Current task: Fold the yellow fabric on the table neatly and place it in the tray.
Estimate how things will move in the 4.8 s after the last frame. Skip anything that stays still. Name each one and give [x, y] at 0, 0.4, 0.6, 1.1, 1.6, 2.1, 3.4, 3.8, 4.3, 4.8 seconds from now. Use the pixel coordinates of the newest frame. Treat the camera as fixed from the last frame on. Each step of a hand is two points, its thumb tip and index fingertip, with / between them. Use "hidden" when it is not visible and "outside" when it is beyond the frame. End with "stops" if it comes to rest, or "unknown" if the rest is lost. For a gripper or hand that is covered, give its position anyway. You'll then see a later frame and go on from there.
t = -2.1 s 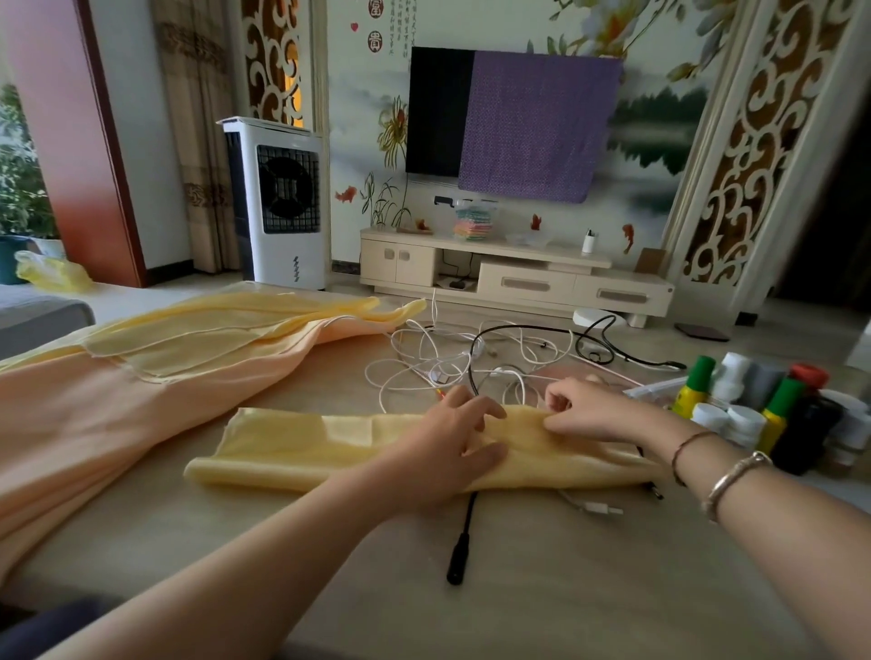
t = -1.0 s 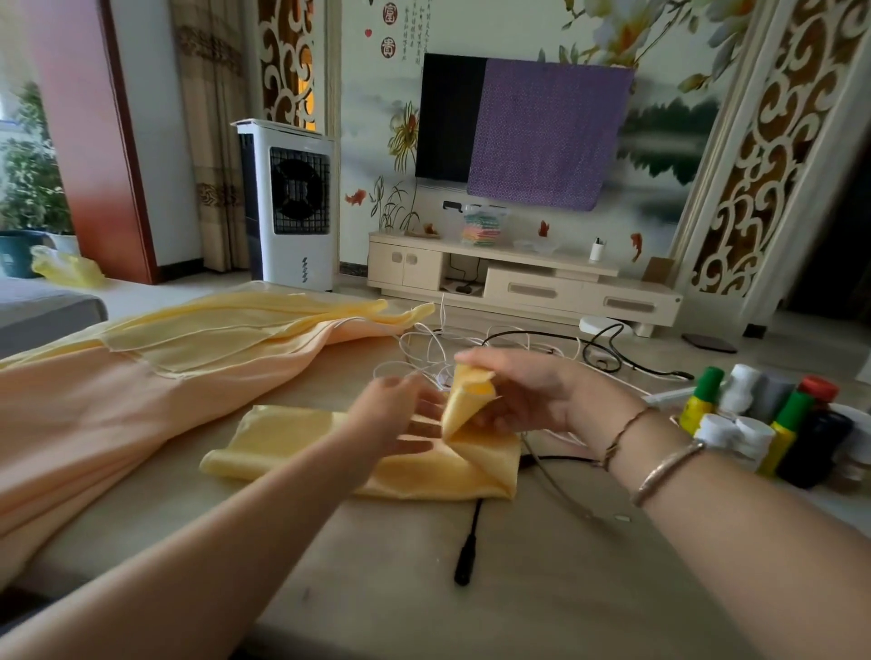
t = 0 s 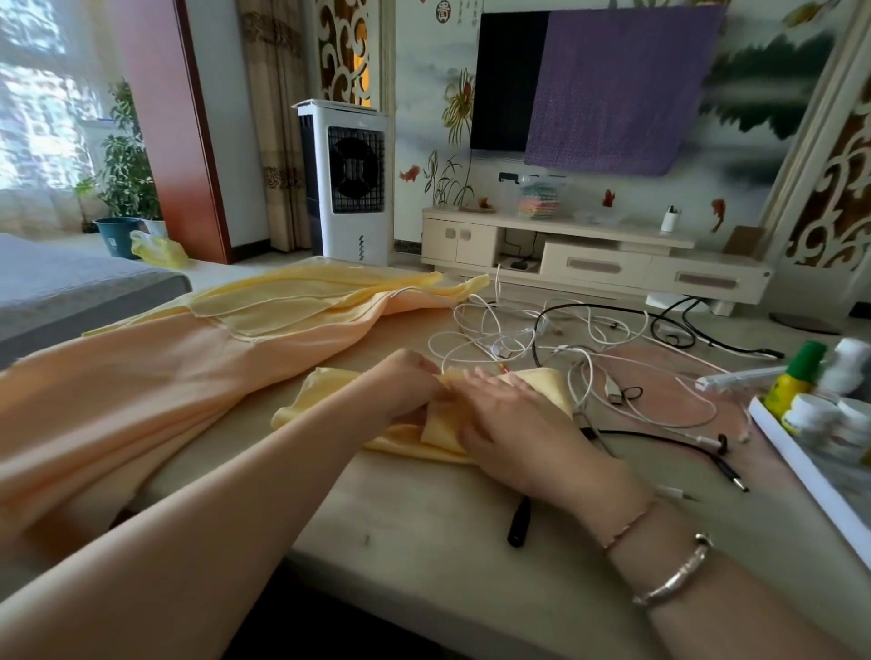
yellow satin cloth: [435, 422] [414, 416] [411, 415] [474, 427] [508, 423] [522, 413] outside outside outside outside
left hand: [447, 398]/[447, 381] [371, 390]/[341, 364] [370, 385]/[350, 362] [465, 363]/[462, 365] [500, 379]/[504, 364] [530, 434]/[526, 409] outside outside outside outside
right hand: [458, 413]/[444, 369] [438, 438]/[432, 388] [434, 444]/[430, 391] [494, 386]/[477, 375] [536, 363]/[560, 388] [547, 392]/[541, 370] outside outside outside outside

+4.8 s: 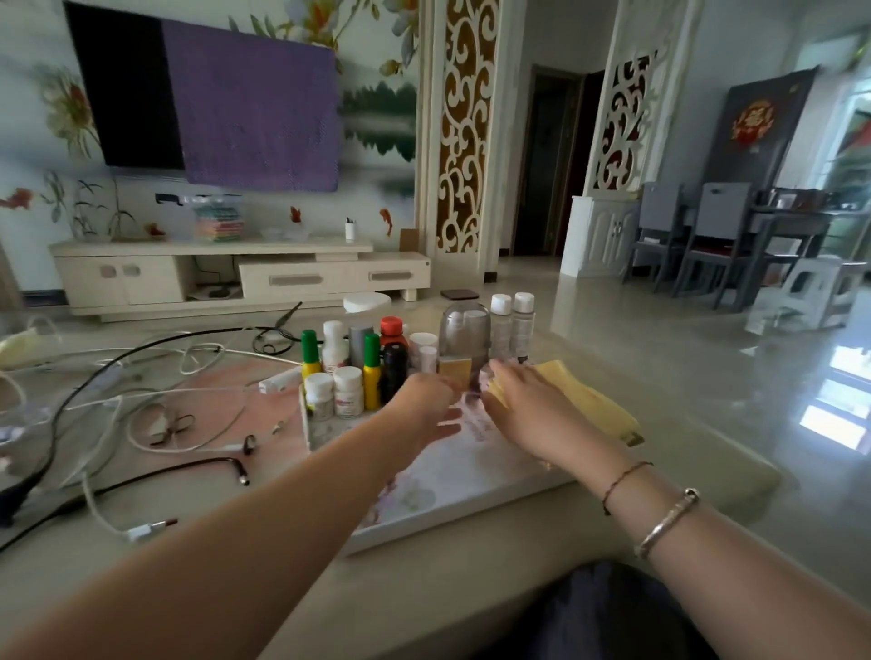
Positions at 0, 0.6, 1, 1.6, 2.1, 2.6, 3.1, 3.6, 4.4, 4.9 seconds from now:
yellow satin cloth: [572, 401] [435, 411] stops
short black adapter cable: [88, 497] [54, 500] [26, 451] outside outside stops
tangle of white and black cables: [109, 395] [84, 417] [70, 385] outside outside stops
left hand: [451, 396]/[468, 388] outside/[56, 479] outside/[38, 432] outside outside outside outside outside/[3, 477] outside outside
right hand: [482, 388]/[488, 362] [93, 514]/[52, 478] [101, 435]/[63, 419] outside outside outside [172, 356]/[158, 342] [89, 395]/[146, 400] outside [86, 510]/[84, 505]

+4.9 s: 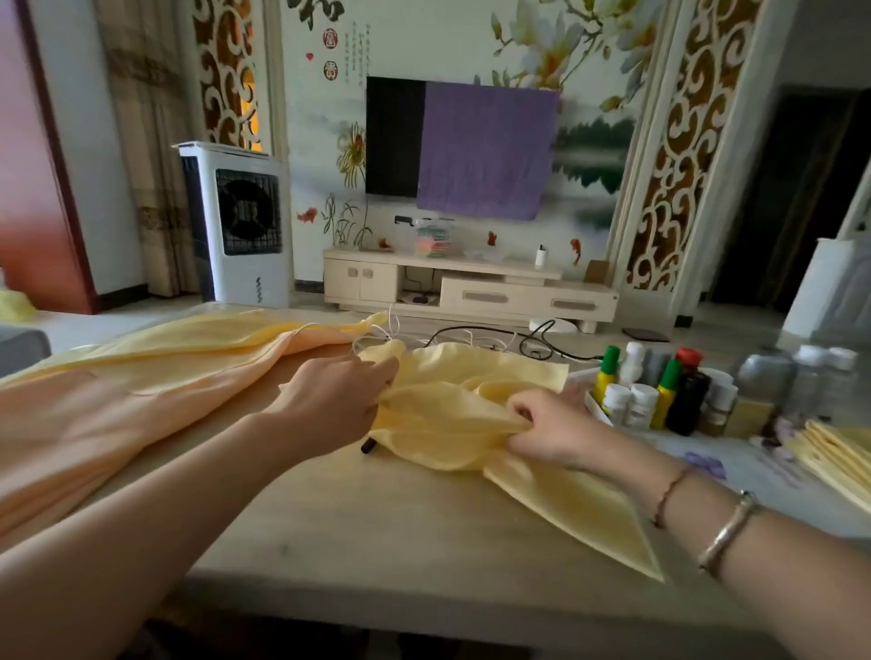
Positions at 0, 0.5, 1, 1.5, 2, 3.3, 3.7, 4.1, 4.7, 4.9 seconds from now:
yellow satin cloth: [483, 429] [466, 478] [439, 476] [404, 484] [394, 480] [433, 443] [418, 468] [427, 454] [405, 460] [400, 457]
left hand: [372, 392]/[384, 386] [364, 504]/[346, 479] [332, 435]/[319, 413] [281, 436]/[253, 433] [273, 435]/[249, 427] [368, 458]/[360, 458] [329, 451]/[329, 450] [323, 434]/[325, 425] [491, 464]/[479, 426] [502, 475]/[481, 426]
right hand: [509, 440]/[521, 435] [557, 461]/[560, 460] [512, 401]/[512, 414] [456, 400]/[451, 403] [454, 389]/[450, 393] [515, 431]/[515, 428] [526, 447]/[532, 443] [545, 420]/[543, 423] [534, 429]/[551, 430] [518, 389]/[520, 398]

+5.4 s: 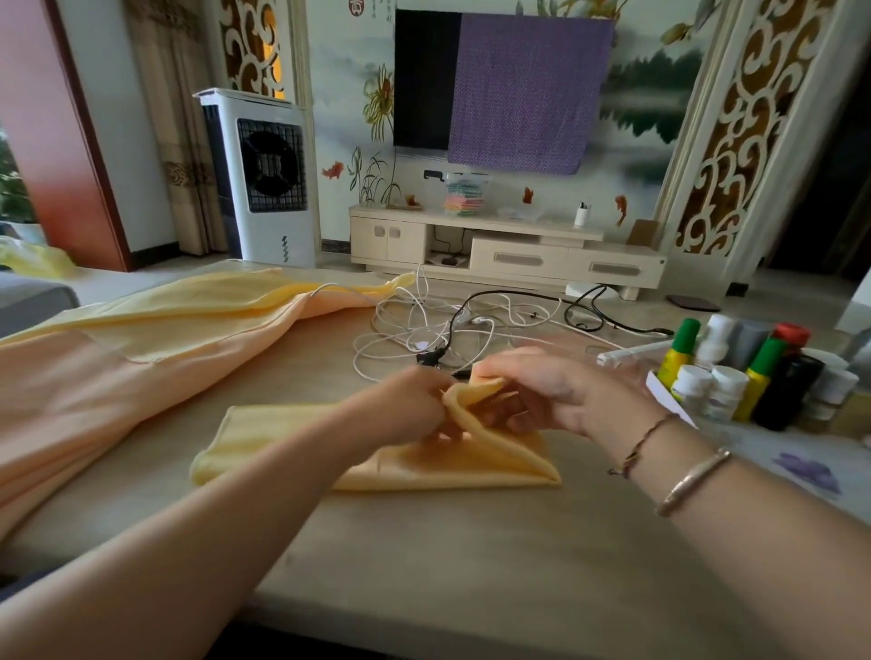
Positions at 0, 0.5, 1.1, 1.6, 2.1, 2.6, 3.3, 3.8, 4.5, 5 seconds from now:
yellow satin cloth: [422, 456] [412, 452] [379, 451] [363, 447] [385, 423] [471, 442] [490, 450] [527, 399] outside outside
left hand: [450, 417]/[466, 422] [421, 422]/[404, 394] [353, 399]/[355, 389] [336, 430]/[327, 402] [363, 369]/[366, 375] [438, 336]/[431, 370] [480, 446]/[483, 396] [563, 431]/[540, 365] outside outside
right hand: [468, 378]/[472, 386] [465, 370]/[456, 381] [395, 450]/[389, 400] [387, 455]/[383, 397] [390, 461]/[381, 417] [511, 331]/[493, 375] [503, 398]/[523, 374] [526, 368]/[522, 349] outside outside

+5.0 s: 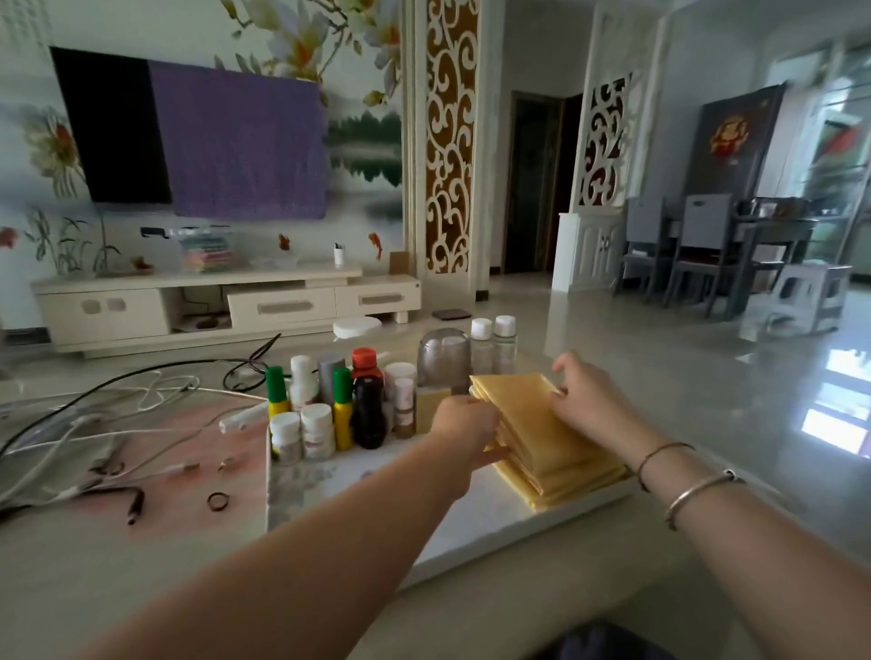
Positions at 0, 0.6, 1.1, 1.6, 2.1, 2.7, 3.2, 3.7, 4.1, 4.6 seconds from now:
yellow satin cloth: [542, 425] [529, 441] [526, 443] hidden hidden hidden hidden [485, 417] stops
left hand: [493, 421]/[497, 408] [490, 436]/[507, 431] [436, 430]/[436, 424] outside outside outside outside outside outside outside
right hand: [552, 389]/[553, 367] [504, 429]/[497, 399] [474, 404]/[459, 367] outside outside outside [3, 484]/outside [177, 486]/[189, 443] outside outside

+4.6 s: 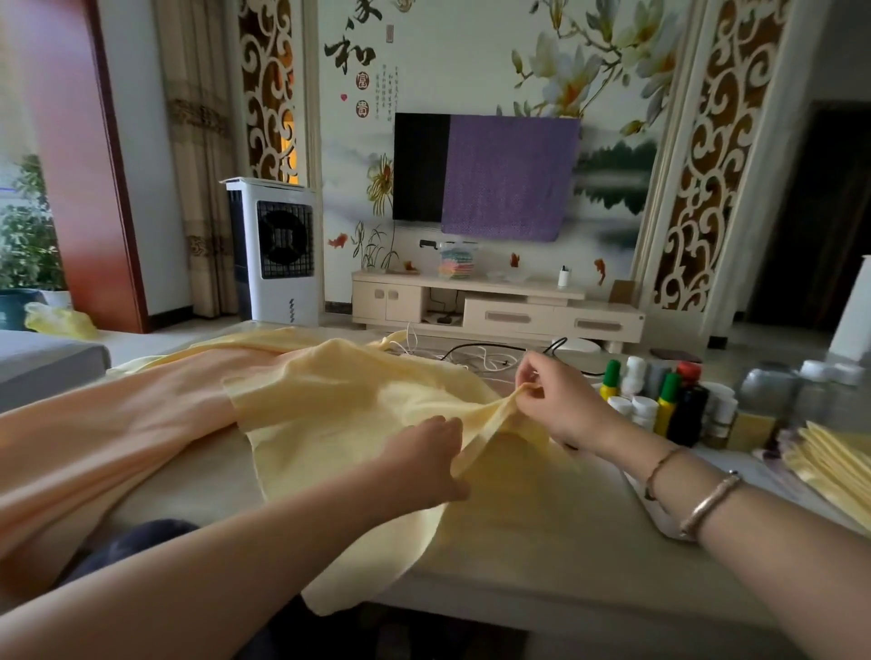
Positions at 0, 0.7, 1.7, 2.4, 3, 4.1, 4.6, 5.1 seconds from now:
yellow satin cloth: [395, 442] [445, 428] [487, 399] [466, 512] [451, 506] [455, 452] [449, 461] [454, 460]
left hand: [461, 483]/[454, 449] [368, 399]/[363, 395] [384, 394]/[387, 396] [382, 458]/[371, 469] [383, 450]/[393, 440] [396, 390]/[398, 398] [405, 401]/[405, 398] [381, 388]/[396, 393]
right hand: [518, 394]/[519, 391] [525, 395]/[514, 407] [545, 427]/[532, 389] [552, 462]/[575, 481] [525, 472]/[487, 482] [524, 402]/[530, 410] [479, 418]/[487, 423] [525, 395]/[527, 406]

